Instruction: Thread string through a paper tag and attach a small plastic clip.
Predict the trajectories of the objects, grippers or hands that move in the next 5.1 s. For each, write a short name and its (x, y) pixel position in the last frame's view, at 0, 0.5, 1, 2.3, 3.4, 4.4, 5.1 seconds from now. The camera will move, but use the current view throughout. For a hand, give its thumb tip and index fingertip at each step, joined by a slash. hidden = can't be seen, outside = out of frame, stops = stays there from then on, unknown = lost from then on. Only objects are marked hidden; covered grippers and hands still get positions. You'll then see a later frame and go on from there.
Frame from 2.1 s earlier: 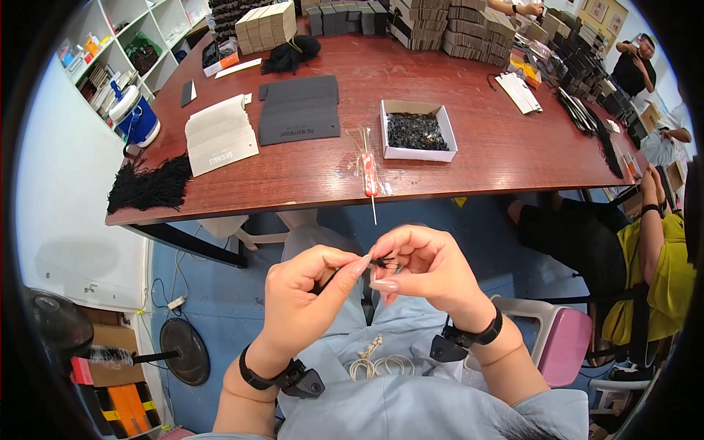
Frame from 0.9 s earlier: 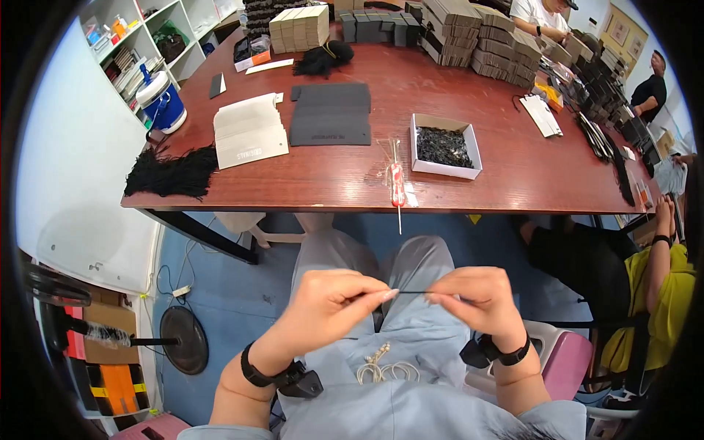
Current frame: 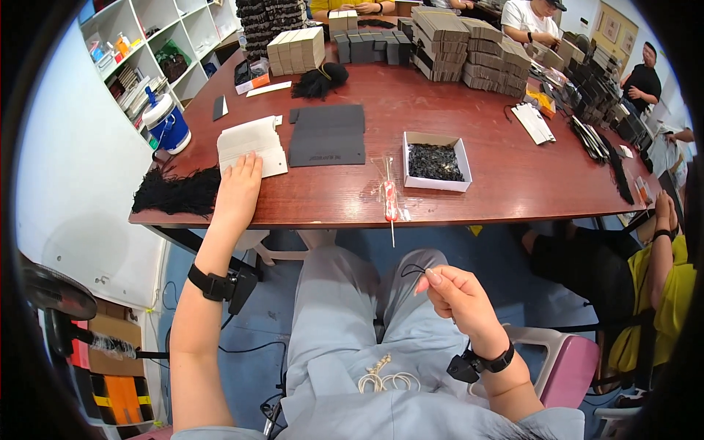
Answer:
black string: (415, 269) (415, 271) hidden (402, 221) (412, 257) (422, 255) (404, 267)
white paper tag: (264, 169) (339, 160) (338, 159) (389, 258) (392, 255) (388, 286) (386, 309)
left hand: (251, 180)/(256, 157) (321, 166)/(333, 145) (329, 165)/(333, 148) (390, 261)/(396, 252) (389, 263)/(397, 256) (385, 290)/(397, 286) (392, 299)/(402, 305)

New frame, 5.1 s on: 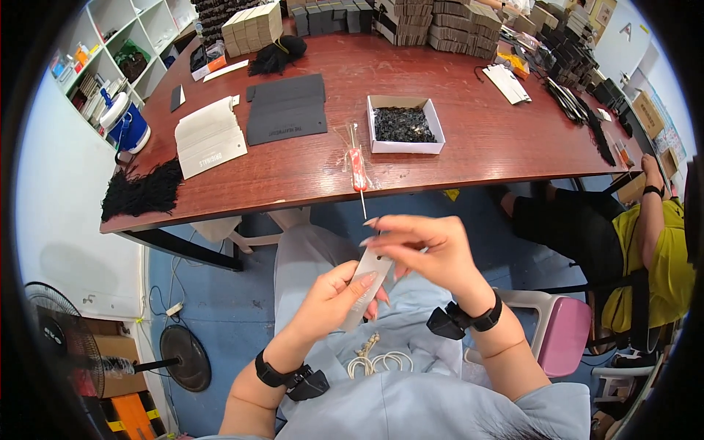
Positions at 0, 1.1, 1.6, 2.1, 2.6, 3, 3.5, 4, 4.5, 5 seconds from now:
black string: (380, 240) (277, 168) (473, 73) (479, 71) stops
white paper tag: (365, 288) (341, 165) (498, 83) (506, 84) stops
black string: hidden hidden hidden hidden hidden (160, 171) (216, 181) (230, 182) (228, 180) (250, 182)
left hand: (370, 276)/(383, 282) (296, 209)/(314, 185) (256, 245)/(278, 235) (184, 197)/(180, 188) (140, 175)/(139, 173) (157, 167)/(155, 169) (287, 148)/(290, 151) (312, 161)/(314, 165) (305, 160)/(306, 164) (336, 136)/(339, 138)
right hand: (386, 247)/(375, 222) (384, 191)/(378, 195) (501, 93)/(506, 94) (514, 97)/(527, 66) (507, 149)/(517, 113) (511, 155)/(520, 117) (413, 134)/(411, 111) (390, 124)/(396, 108) (390, 117)/(395, 115) (391, 112)/(386, 113)

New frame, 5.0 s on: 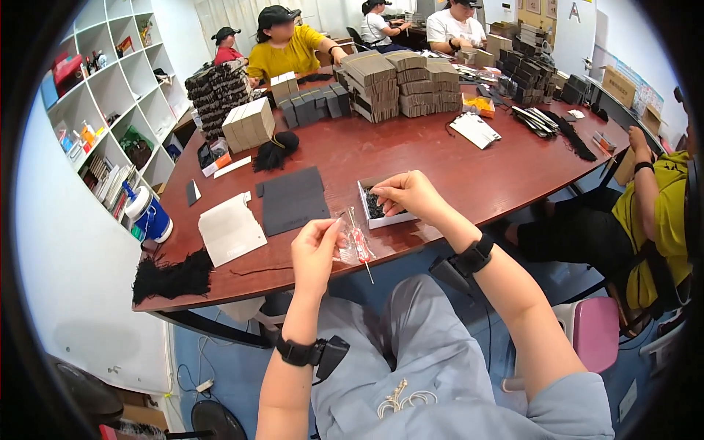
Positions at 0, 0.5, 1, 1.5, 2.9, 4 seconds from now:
black string: (273, 268) (285, 269) (285, 269) (285, 269) (359, 323) (342, 320)
small black clip: (371, 191) (356, 208) (348, 210) (344, 215) hidden hidden
left hand: (336, 223)/(339, 224) (346, 223)/(349, 223) (344, 224)/(348, 224) (346, 224)/(346, 226) (352, 326)/(357, 334) (342, 325)/(349, 323)
right hand: (377, 192)/(373, 194) (363, 205)/(360, 205) (351, 200)/(354, 203) (344, 210)/(350, 208) (334, 282)/(315, 305) (378, 312)/(366, 300)

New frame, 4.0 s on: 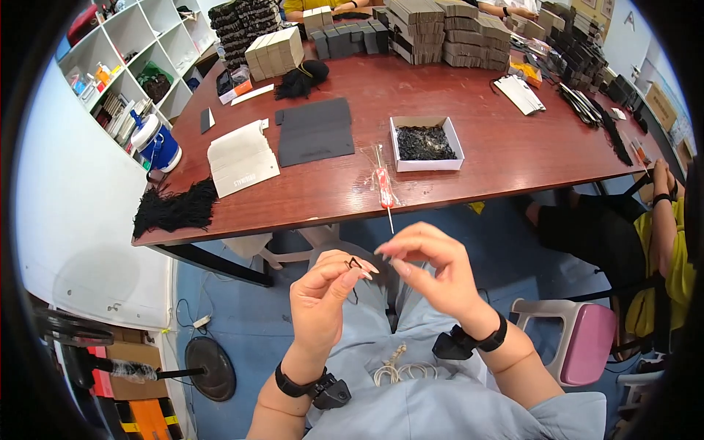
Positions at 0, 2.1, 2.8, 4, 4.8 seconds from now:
black string: (354, 269) (398, 291) (393, 306) (383, 260) (391, 269)
left hand: (354, 275)/(361, 275) (391, 286)/(395, 280) (378, 292)/(382, 298) (369, 266)/(367, 263) (369, 284)/(358, 290)
right hand: (397, 266)/(386, 249) (399, 259)/(391, 268) (407, 302)/(399, 299) (399, 266)/(385, 253) (403, 273)/(397, 241)

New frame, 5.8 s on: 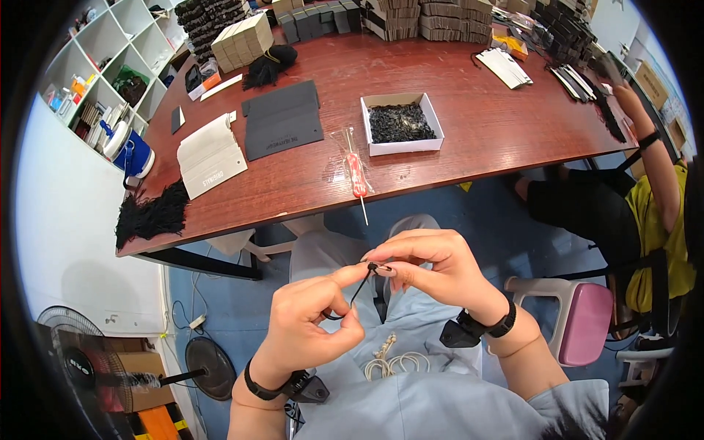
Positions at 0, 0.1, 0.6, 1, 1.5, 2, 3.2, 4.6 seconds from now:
black string: (362, 285) (359, 283) (357, 285) (360, 285) (334, 311) (346, 277) (323, 271) (336, 274)
left hand: (350, 313)/(335, 317) (351, 312)/(337, 315) (350, 312)/(338, 314) (350, 314)/(334, 318) (349, 312)/(329, 319) (332, 268)/(326, 276) (260, 238)/(268, 258) (280, 238)/(293, 223)
right hand: (387, 270)/(371, 255) (382, 266)/(368, 248) (384, 269)/(372, 259) (389, 263)/(378, 255) (384, 273)/(366, 256) (357, 288)/(355, 306) (375, 271)/(346, 302) (375, 290)/(369, 312)

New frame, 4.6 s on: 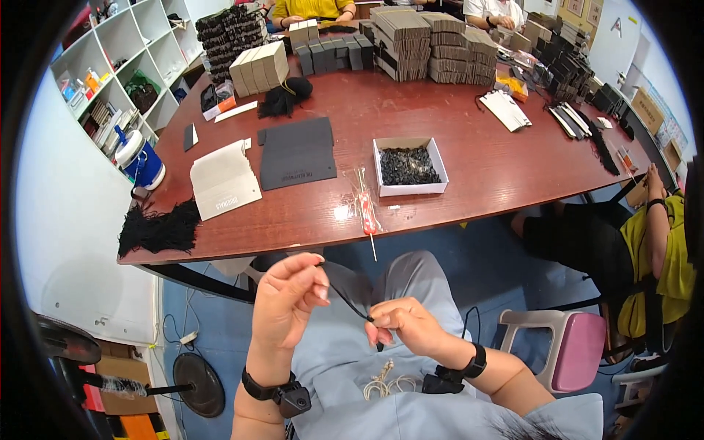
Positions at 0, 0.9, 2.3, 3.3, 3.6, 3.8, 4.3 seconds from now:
black string: (348, 302) (290, 247) (363, 125) (355, 130) stops
small black clip: hidden hidden (375, 93) (363, 117) (361, 116) (367, 112) (362, 109)
left hand: (299, 267)/(311, 253) (297, 259)/(299, 262) (362, 115)/(363, 118) (355, 127)/(358, 126) (354, 127)/(358, 124) stops
right hand: (382, 318)/(375, 339) (402, 176)/(403, 160) (388, 94)/(384, 89) (372, 121)/(367, 118) (372, 119)/(367, 116) (378, 113)/(374, 110) (372, 115)/(365, 108)

